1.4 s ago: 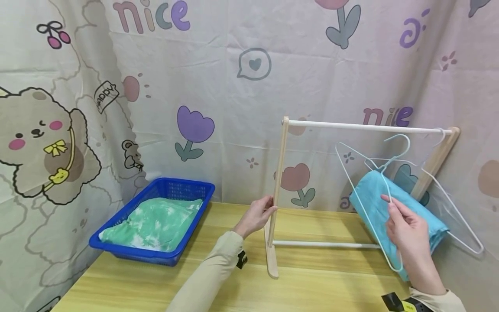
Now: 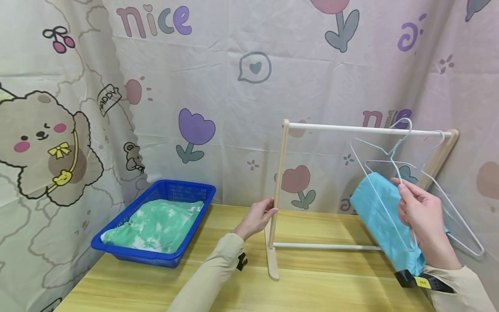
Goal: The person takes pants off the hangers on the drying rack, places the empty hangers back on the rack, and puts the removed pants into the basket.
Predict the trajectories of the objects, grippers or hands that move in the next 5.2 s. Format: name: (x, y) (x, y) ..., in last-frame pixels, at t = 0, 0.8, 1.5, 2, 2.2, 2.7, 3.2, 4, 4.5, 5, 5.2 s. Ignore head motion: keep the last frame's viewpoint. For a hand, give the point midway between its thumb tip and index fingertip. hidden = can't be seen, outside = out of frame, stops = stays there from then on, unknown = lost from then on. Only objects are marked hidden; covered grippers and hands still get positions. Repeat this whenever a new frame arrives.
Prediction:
white wire hanger: (423, 179) (423, 179) (423, 179) (423, 179) (423, 179) (423, 179) (423, 179) (420, 185) (408, 184) (399, 183) (399, 183)
folded turquoise pants: (388, 221) (388, 221) (388, 221) (388, 221) (388, 221) (388, 221) (388, 221) (392, 222) (380, 222) (372, 222) (372, 223)
right hand: (393, 184) (389, 188) (400, 195) (402, 202) (403, 203) (415, 198) (438, 193) (437, 202) (423, 198) (413, 198) (413, 198)

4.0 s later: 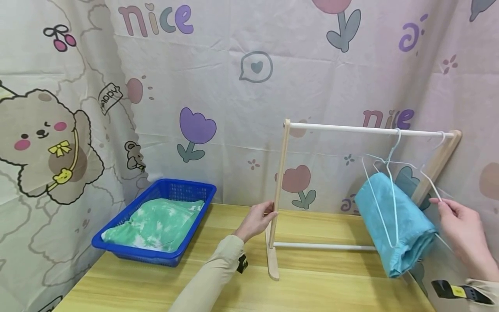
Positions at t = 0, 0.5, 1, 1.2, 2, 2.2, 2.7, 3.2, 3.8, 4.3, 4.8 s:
white wire hanger: (421, 185) (409, 185) (400, 183) (400, 183) (398, 180) (401, 180) (407, 178) (411, 189) (401, 196) (390, 199) (382, 198)
folded turquoise pants: (395, 222) (382, 221) (374, 221) (374, 222) (372, 218) (373, 217) (379, 215) (381, 225) (376, 231) (368, 234) (361, 233)
left hand: (274, 212) (274, 212) (274, 212) (275, 212) (274, 213) (274, 212) (275, 213) (272, 217) (276, 223) (290, 231) (313, 242)
right hand: (438, 202) (424, 198) (414, 198) (414, 199) (413, 199) (417, 199) (425, 198) (429, 209) (420, 215) (405, 214) (397, 214)

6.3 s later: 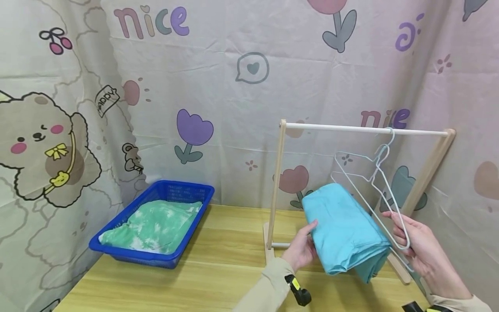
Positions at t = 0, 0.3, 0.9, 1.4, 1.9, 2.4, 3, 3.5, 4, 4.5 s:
white wire hanger: (372, 200) (367, 202) (362, 205) (364, 203) (370, 196) (372, 194) (378, 201) (382, 211) stops
folded turquoise pants: (345, 231) (342, 232) (339, 230) (342, 216) (346, 204) (342, 199) (340, 203) (335, 215) (338, 225) (331, 224)
left hand: (317, 229) (317, 225) (317, 205) (324, 189) (326, 175) (321, 168) (318, 170) (317, 185) (322, 198) (322, 205)
right hand: (388, 218) (388, 223) (381, 225) (375, 232) (384, 241) (379, 241) (387, 236) (395, 228) (397, 227) (402, 227)

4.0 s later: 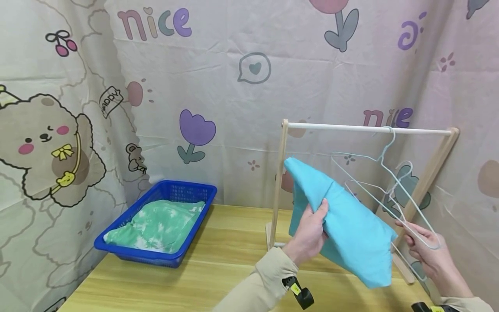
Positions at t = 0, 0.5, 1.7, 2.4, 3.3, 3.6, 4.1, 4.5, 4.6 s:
white wire hanger: (385, 211) (388, 209) (381, 211) (383, 210) (390, 200) (396, 195) stops
folded turquoise pants: (341, 224) (333, 223) (307, 221) (266, 212) (238, 194) (239, 193) (233, 191) (229, 186) (228, 185)
left hand: (324, 197) (324, 204) (288, 203) (246, 188) (219, 175) (219, 172) (213, 171) (205, 165) (203, 162)
right hand: (400, 227) (406, 226) (397, 226) (397, 224) (406, 218) (410, 212) (414, 208) stops

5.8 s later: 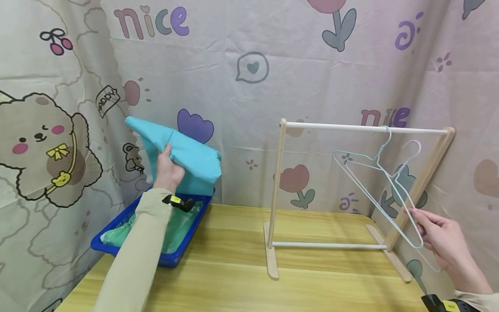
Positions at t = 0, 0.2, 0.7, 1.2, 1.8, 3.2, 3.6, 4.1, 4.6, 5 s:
white wire hanger: (391, 198) (390, 199) (382, 202) (379, 202) (381, 202) (379, 205) (380, 206) (381, 206) (380, 203) (381, 202)
folded turquoise pants: (181, 158) (175, 160) (167, 162) (168, 178) (160, 198) (154, 216) stops
left hand: (158, 141) (152, 147) (141, 154) (141, 172) (127, 188) (142, 225) (164, 207) (166, 216) (167, 221) (166, 223)
right hand: (409, 214) (405, 215) (398, 218) (394, 219) (398, 218) (395, 221) (395, 222) (395, 223) (395, 221) (396, 218)

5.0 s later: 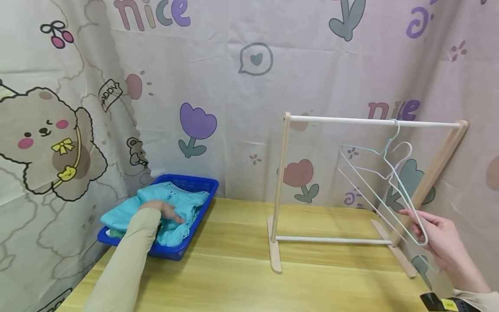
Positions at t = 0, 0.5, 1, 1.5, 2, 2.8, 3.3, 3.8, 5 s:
white wire hanger: (388, 198) (389, 197) (391, 197) (390, 196) (394, 194) (403, 190) (407, 185) (408, 177) (394, 180)
left hand: (170, 218) (201, 205) (234, 201) (246, 204) (268, 207) (277, 205) stops
right hand: (403, 216) (406, 212) (407, 214) (406, 212) (410, 212) (419, 209) (421, 203) (419, 194) (406, 194)

